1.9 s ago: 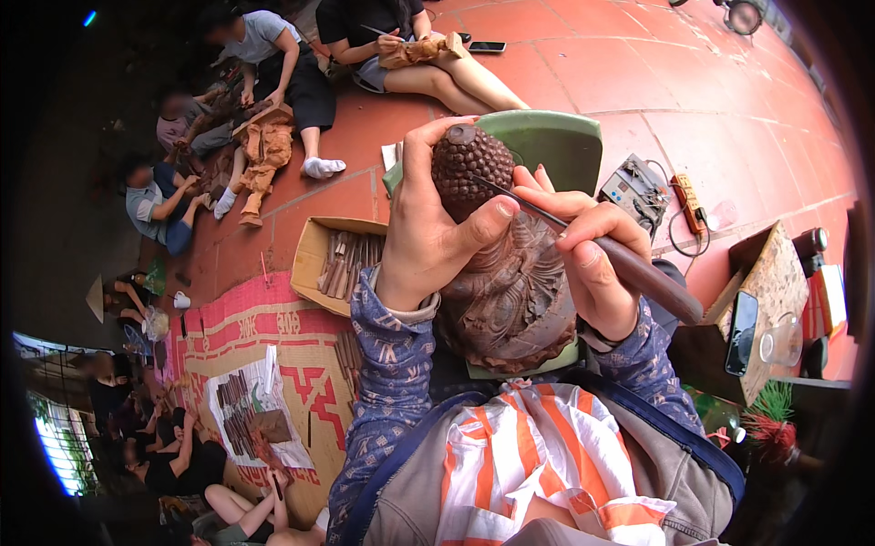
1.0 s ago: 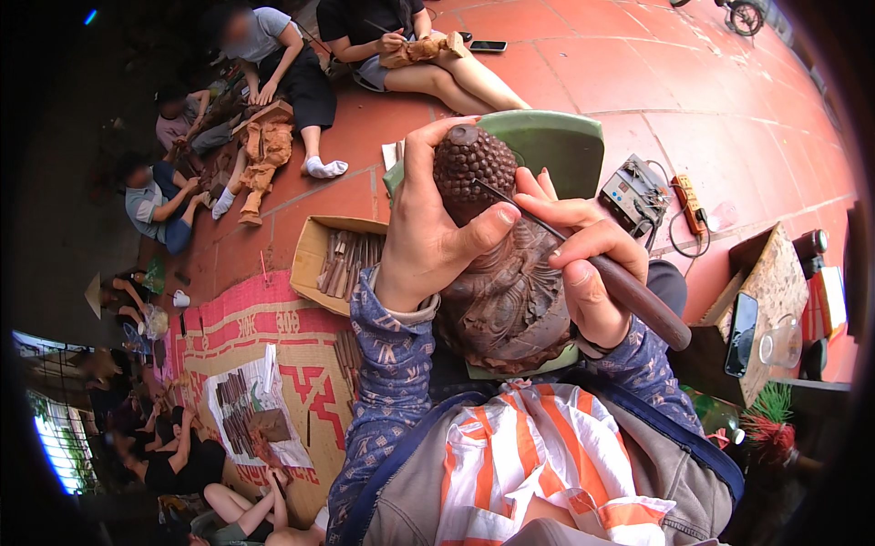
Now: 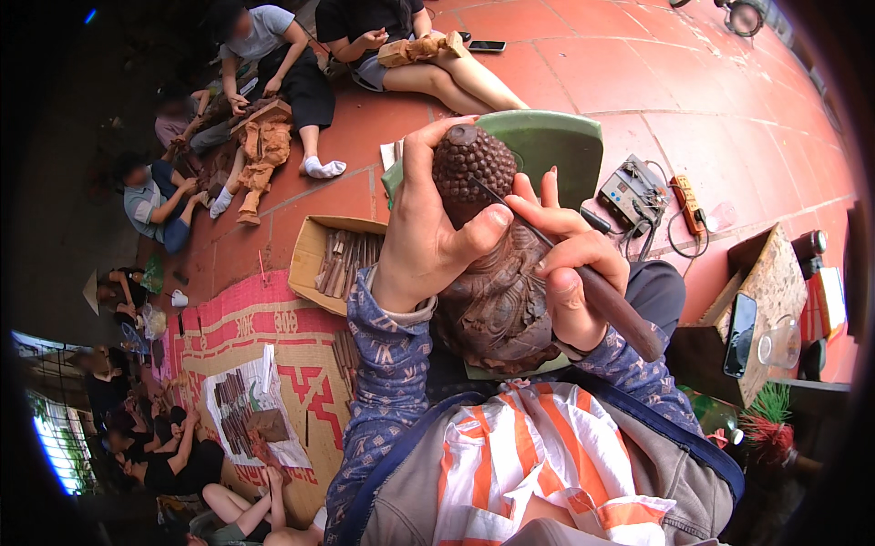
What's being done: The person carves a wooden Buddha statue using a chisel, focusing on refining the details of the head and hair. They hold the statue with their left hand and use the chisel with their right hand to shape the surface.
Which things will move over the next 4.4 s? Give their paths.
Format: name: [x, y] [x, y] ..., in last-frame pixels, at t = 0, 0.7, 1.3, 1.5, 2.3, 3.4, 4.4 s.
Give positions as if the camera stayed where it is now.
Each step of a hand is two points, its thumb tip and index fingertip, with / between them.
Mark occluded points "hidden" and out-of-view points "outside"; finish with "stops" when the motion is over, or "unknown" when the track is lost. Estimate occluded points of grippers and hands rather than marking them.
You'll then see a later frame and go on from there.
wooden-handled carving chisel: [571, 261] [584, 259] [577, 251] [580, 258] [583, 263] [622, 288] [551, 292]
left hand: [506, 206]/[457, 123] [521, 209]/[464, 120] [514, 200]/[461, 122] [515, 204]/[463, 120] [512, 207]/[461, 118] [462, 148]/[483, 125] [526, 224]/[495, 128]
right hand: [558, 282]/[543, 272] [576, 268]/[557, 267] [575, 263]/[555, 260] [575, 271]/[557, 265] [553, 277]/[548, 273] [622, 303]/[581, 271] [546, 352]/[516, 293]

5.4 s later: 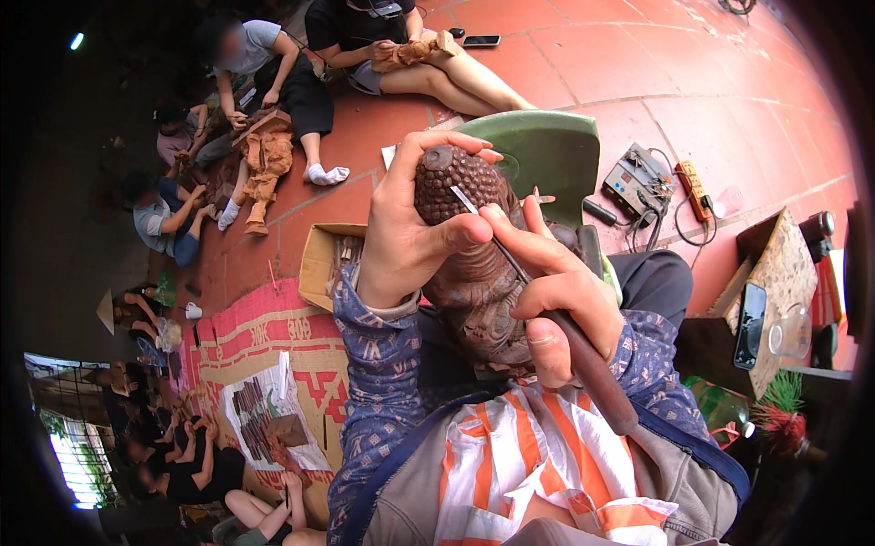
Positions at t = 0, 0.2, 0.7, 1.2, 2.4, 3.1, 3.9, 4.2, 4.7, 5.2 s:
wooden-handled carving chisel: [543, 300] [549, 301] [555, 283] [613, 253] [574, 302] [559, 277] [596, 267] [601, 259] [556, 323] [599, 317]
right hand: [521, 323]/[511, 313] [546, 322]/[532, 312] [547, 296]/[540, 290] [653, 354]/[590, 275] [539, 354]/[548, 316] [530, 314]/[526, 296] [585, 302]/[574, 277] [599, 276]/[588, 262] [478, 340]/[521, 298] [590, 404]/[582, 303]

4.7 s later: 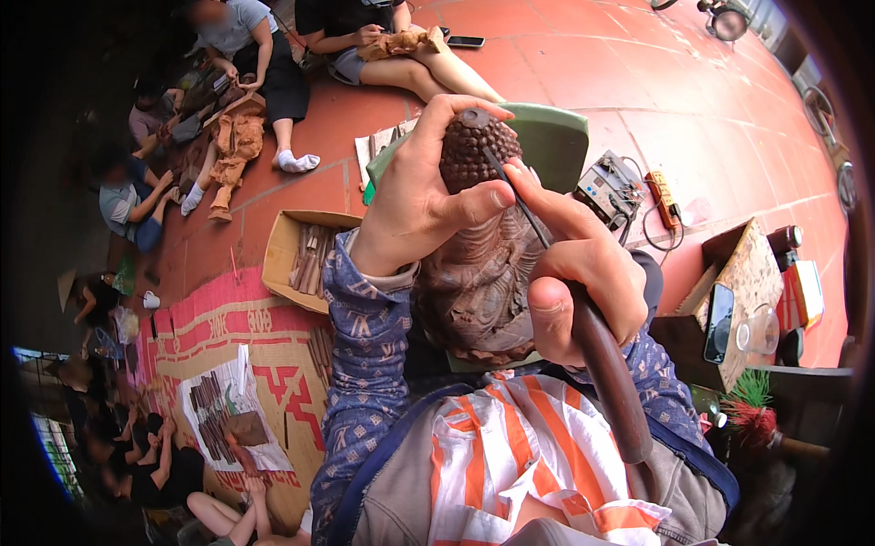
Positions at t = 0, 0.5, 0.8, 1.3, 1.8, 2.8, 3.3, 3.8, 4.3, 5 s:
wooden-handled carving chisel: [569, 281] [613, 273] [582, 275] [578, 263] [555, 264] [528, 284] [529, 284] [530, 287] [536, 276] [542, 284]
left hand: [517, 197]/[490, 112] [514, 204]/[504, 119] [511, 195]/[500, 121] [514, 216]/[476, 125] [522, 213]/[477, 122] [522, 220]/[470, 122] [523, 220]/[469, 119] [518, 223]/[466, 120] [520, 214]/[473, 125] [526, 214]/[471, 122]
right hand: [492, 299]/[531, 260] [613, 357]/[591, 264] [577, 303]/[554, 269] [580, 315]/[552, 274] [534, 314]/[527, 272] [482, 311]/[497, 283] [482, 305]/[499, 279] [491, 313]/[499, 285] [505, 303]/[507, 274] [501, 308]/[514, 280]

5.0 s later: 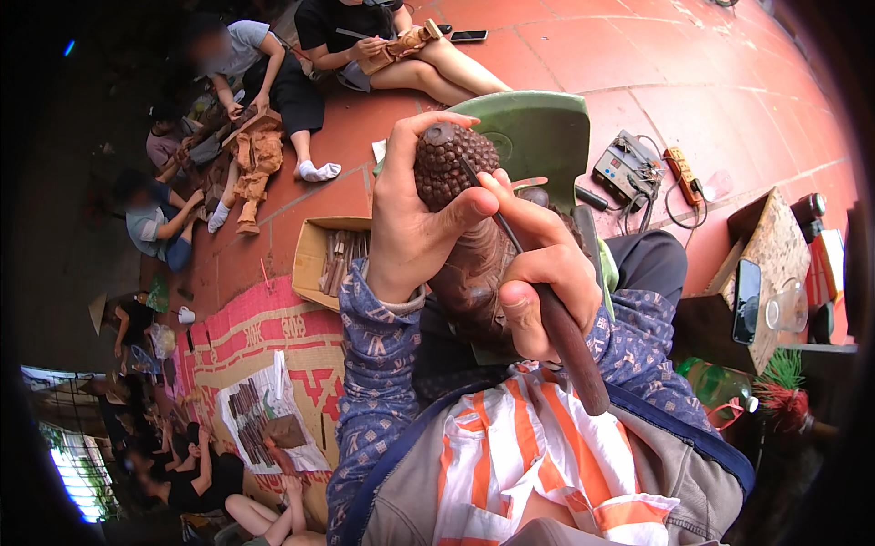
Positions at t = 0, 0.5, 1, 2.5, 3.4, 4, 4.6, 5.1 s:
dark wooden Buddha statue: [483, 251] [481, 253] [491, 254] [495, 242] stops
wooden-handled carving chisel: [533, 272] [529, 285] [577, 252] [540, 256] [535, 253] [535, 252] [541, 256] [545, 258]
left hand: [503, 203]/[455, 119] [495, 203]/[454, 119] [510, 230]/[450, 121] [500, 225]/[435, 124] [499, 216]/[434, 124] stops
right hand: [490, 297]/[507, 269] [461, 298]/[498, 277] [587, 266]/[548, 255] [537, 305]/[509, 260] [521, 291]/[505, 272] [529, 294]/[513, 278] [532, 295]/[516, 278] [533, 301]/[528, 287]

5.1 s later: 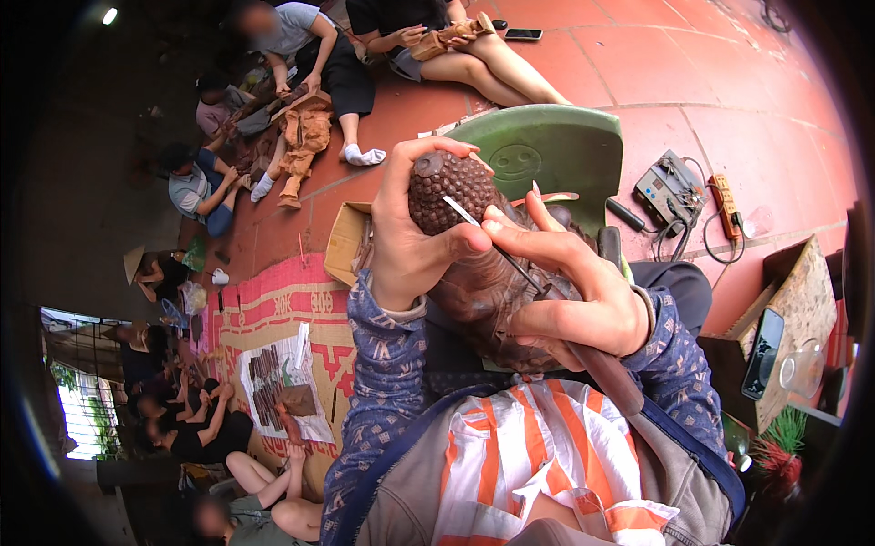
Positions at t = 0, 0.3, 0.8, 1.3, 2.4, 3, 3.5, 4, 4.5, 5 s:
dark wooden Buddha statue: [489, 272] [488, 270] [486, 269] [486, 268] [507, 258] [498, 241] [495, 250] [501, 254] stops
wooden-handled carving chisel: [544, 293] [539, 290] [544, 291] [566, 288] [723, 146] [598, 283] [580, 248] [585, 226] [588, 200] [623, 195]
left hand: [494, 247]/[454, 147] [493, 247]/[454, 146] [494, 243]/[454, 147] [493, 237]/[455, 148] [504, 223]/[454, 140] [491, 265]/[464, 240] [486, 237]/[386, 106] [512, 212]/[447, 121] [517, 207]/[446, 124] [505, 204]/[437, 127]
right hand: [526, 333]/[520, 321] [524, 328]/[517, 314] [527, 336]/[522, 317] [539, 348]/[547, 319] [679, 235]/[687, 180] [597, 332]/[559, 285] [582, 297]/[561, 259] [565, 256]/[561, 239] [570, 229]/[569, 225] [647, 230]/[600, 178]

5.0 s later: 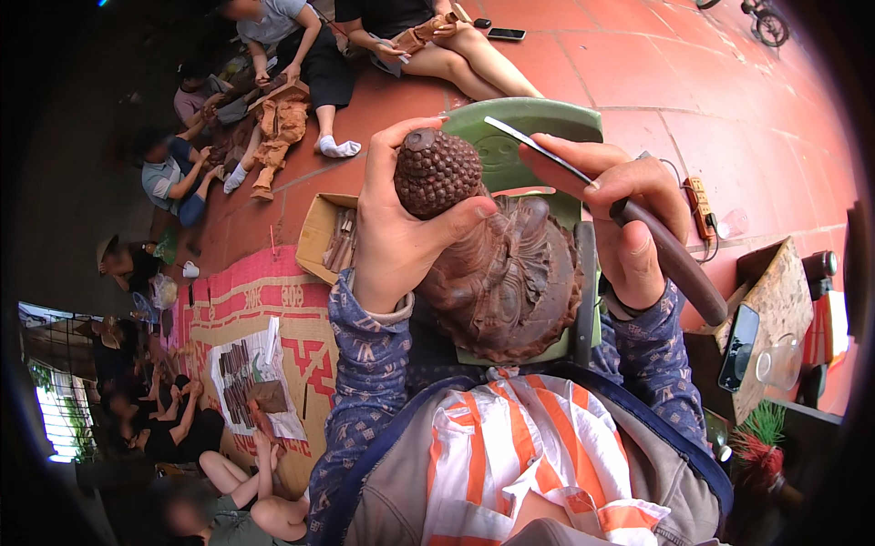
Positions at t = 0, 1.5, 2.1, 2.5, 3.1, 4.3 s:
dark wooden Buddha statue: [492, 251] [483, 246] [481, 269] stops
wooden-handled carving chisel: [619, 207] [324, 244] [285, 99] [298, 83] [283, 86] [301, 112]
left hand: [498, 207]/[432, 125] [431, 263]/[405, 251] [384, 127]/[371, 125] [385, 117]/[366, 112] [393, 117]/[370, 107] [409, 148]/[396, 135]
right hand: [641, 242]/[598, 189] [494, 295]/[499, 286] [444, 222]/[454, 131] stops

